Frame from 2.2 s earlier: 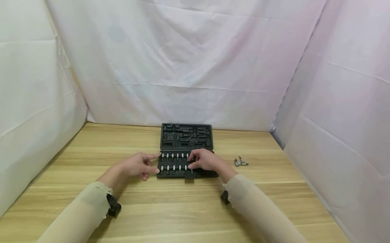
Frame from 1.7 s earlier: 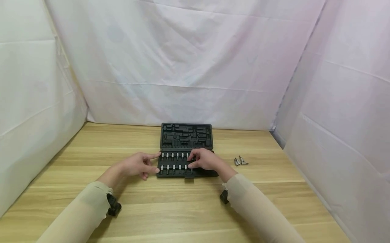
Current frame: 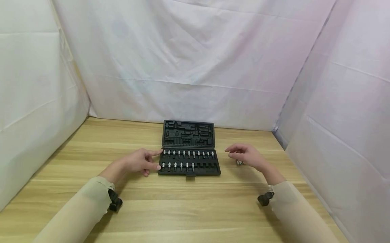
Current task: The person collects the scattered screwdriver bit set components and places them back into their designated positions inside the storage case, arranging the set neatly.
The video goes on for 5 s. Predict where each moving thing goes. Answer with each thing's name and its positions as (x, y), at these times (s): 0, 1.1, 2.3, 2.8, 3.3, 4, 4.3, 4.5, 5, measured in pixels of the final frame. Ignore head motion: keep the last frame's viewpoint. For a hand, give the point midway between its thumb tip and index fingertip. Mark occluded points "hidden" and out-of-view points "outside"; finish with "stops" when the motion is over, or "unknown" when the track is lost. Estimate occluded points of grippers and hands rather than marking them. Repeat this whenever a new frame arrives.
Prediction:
silver screwdriver bit socket: hidden (246, 164) (234, 159) (220, 159) (211, 158) (201, 162) (199, 164) stops
right hand: (228, 154) (247, 166) (234, 159) (221, 159) (211, 158) (201, 163) (199, 165) stops

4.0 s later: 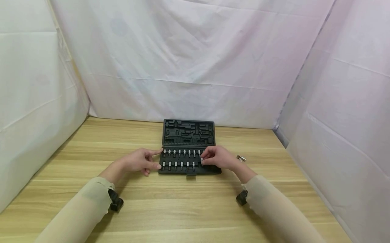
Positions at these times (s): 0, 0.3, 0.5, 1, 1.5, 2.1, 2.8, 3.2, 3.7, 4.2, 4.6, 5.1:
silver screwdriver bit socket: (242, 158) (242, 158) (242, 158) (242, 158) (242, 158) (242, 158) (242, 158) (242, 158) (244, 158) (244, 153) (238, 148) (228, 150)
right hand: (202, 162) (199, 164) (199, 164) (198, 162) (197, 162) (199, 161) (233, 151) (243, 157) (245, 159) (247, 156) (240, 148) (228, 149)

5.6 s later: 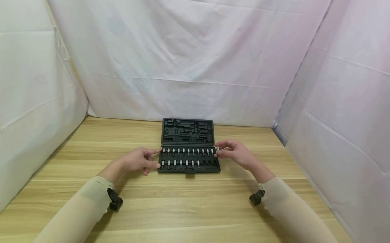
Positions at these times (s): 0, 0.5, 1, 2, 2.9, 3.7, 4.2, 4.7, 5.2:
silver screwdriver bit socket: (217, 151) (211, 153) (206, 157) (204, 164) stops
right hand: (217, 150) (212, 153) (206, 158) (203, 161) (200, 160) (200, 160) (202, 158) (222, 148) (238, 155)

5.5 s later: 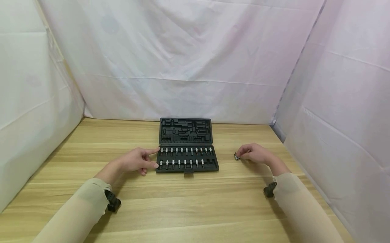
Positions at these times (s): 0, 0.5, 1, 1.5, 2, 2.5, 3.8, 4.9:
silver screwdriver bit socket: (238, 157) (239, 157) (241, 156) (239, 151) (224, 151) (215, 153) (208, 162) (209, 163)
right hand: (240, 157) (242, 158) (244, 159) (242, 151) (225, 150) (214, 154) (209, 162) (205, 159)

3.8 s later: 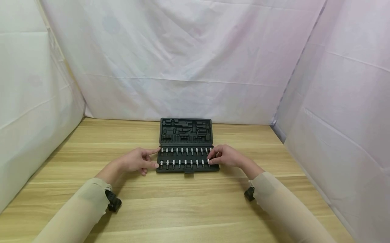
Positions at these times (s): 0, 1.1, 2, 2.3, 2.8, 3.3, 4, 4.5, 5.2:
silver screwdriver bit socket: (237, 157) (237, 157) (237, 157) (237, 157) (237, 157) (237, 157) (238, 158) (237, 158) (223, 153)
right hand: (209, 162) (206, 159) (205, 159) (205, 159) (205, 159) (227, 149) (239, 160) (238, 159) (224, 153)

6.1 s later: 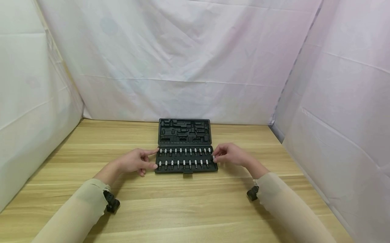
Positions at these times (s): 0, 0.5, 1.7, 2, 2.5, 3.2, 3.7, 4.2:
right hand: (214, 159) (213, 162) (211, 159) (211, 160) (211, 160) (214, 137) (211, 125) (210, 124)

